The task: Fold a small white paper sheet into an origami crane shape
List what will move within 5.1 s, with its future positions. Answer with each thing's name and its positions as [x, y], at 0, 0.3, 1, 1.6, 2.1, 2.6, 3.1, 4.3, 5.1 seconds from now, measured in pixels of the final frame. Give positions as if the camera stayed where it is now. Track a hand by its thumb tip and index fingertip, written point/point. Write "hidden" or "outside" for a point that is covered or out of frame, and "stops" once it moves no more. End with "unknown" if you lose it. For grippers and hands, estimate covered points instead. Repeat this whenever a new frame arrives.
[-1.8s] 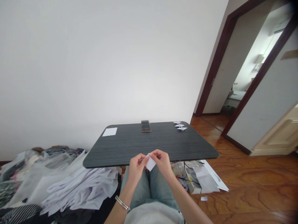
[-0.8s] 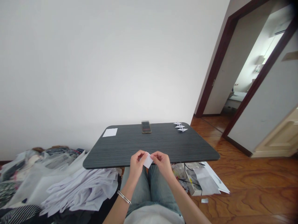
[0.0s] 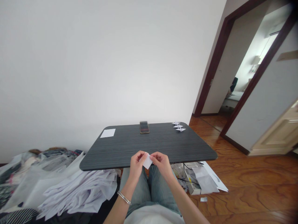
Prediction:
left hand: [148, 154]/[149, 157] [147, 154]/[148, 155] [146, 155]/[148, 158] [147, 154]/[147, 157] [146, 154]/[146, 159] [146, 154]/[147, 155] [149, 155]/[146, 154] [145, 155]/[144, 153] [143, 155]/[142, 152]

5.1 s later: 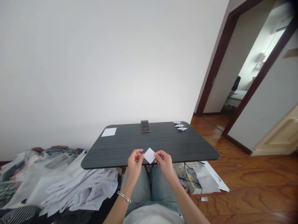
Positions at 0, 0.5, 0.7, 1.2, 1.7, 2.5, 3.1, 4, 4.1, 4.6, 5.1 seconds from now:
small folded white paper: [149, 156] [148, 155] [151, 157] [151, 158] [149, 153] [148, 150] [148, 150] [149, 149] stops
left hand: [144, 154]/[143, 151] [151, 159]/[150, 158] [153, 161]/[151, 161] [149, 155]/[150, 162] [146, 150]/[147, 155] [147, 149]/[146, 146] [145, 148]/[147, 146] [147, 151]/[147, 149] [146, 150]/[147, 150] [147, 150]/[147, 150] [146, 149]/[145, 146]
right hand: [155, 153]/[155, 157] [153, 152]/[153, 155] [153, 151]/[152, 153] [151, 150]/[151, 153] [151, 150]/[151, 153] [152, 149]/[152, 148] [152, 150]/[151, 148] [150, 152]/[150, 151] [150, 153]/[149, 152] [151, 150]/[151, 151] [150, 149]/[150, 146]

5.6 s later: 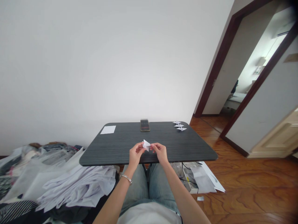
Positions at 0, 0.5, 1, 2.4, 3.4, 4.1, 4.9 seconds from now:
left hand: [146, 148]/[145, 144] [145, 148]/[144, 144] [145, 149]/[146, 148] stops

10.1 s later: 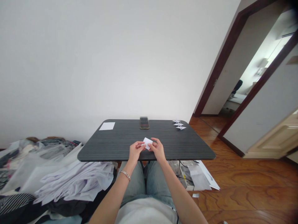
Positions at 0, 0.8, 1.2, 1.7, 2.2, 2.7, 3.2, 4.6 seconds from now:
small folded white paper: [148, 143] [150, 144] [154, 145] stops
left hand: [147, 145]/[145, 144] [145, 146]/[147, 143] [150, 148]/[149, 144] [151, 150]/[149, 147] [150, 149]/[151, 149] [149, 148]/[152, 148] [148, 149]/[151, 148] [146, 147]/[149, 148]
right hand: [149, 144]/[151, 141] [151, 143]/[151, 146] [157, 146]/[157, 150] [160, 149]/[162, 144] [161, 148]/[163, 155] [160, 148]/[163, 155] [161, 148]/[163, 155] [161, 147]/[164, 150]

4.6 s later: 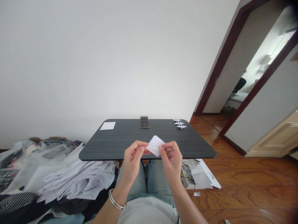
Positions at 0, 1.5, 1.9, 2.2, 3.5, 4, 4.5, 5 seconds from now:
left hand: [146, 146]/[149, 147] [151, 146]/[147, 147] [153, 148]/[148, 146] [153, 148]/[148, 145] [151, 149]/[148, 142] [153, 152]/[151, 144] [150, 152]/[149, 145] [148, 150]/[149, 144]
right hand: [161, 146]/[164, 149] [155, 146]/[156, 155] [155, 147]/[156, 156] [154, 149]/[153, 154] [153, 149]/[153, 156] [157, 147]/[158, 158] [160, 149]/[161, 162] [156, 151]/[155, 159]

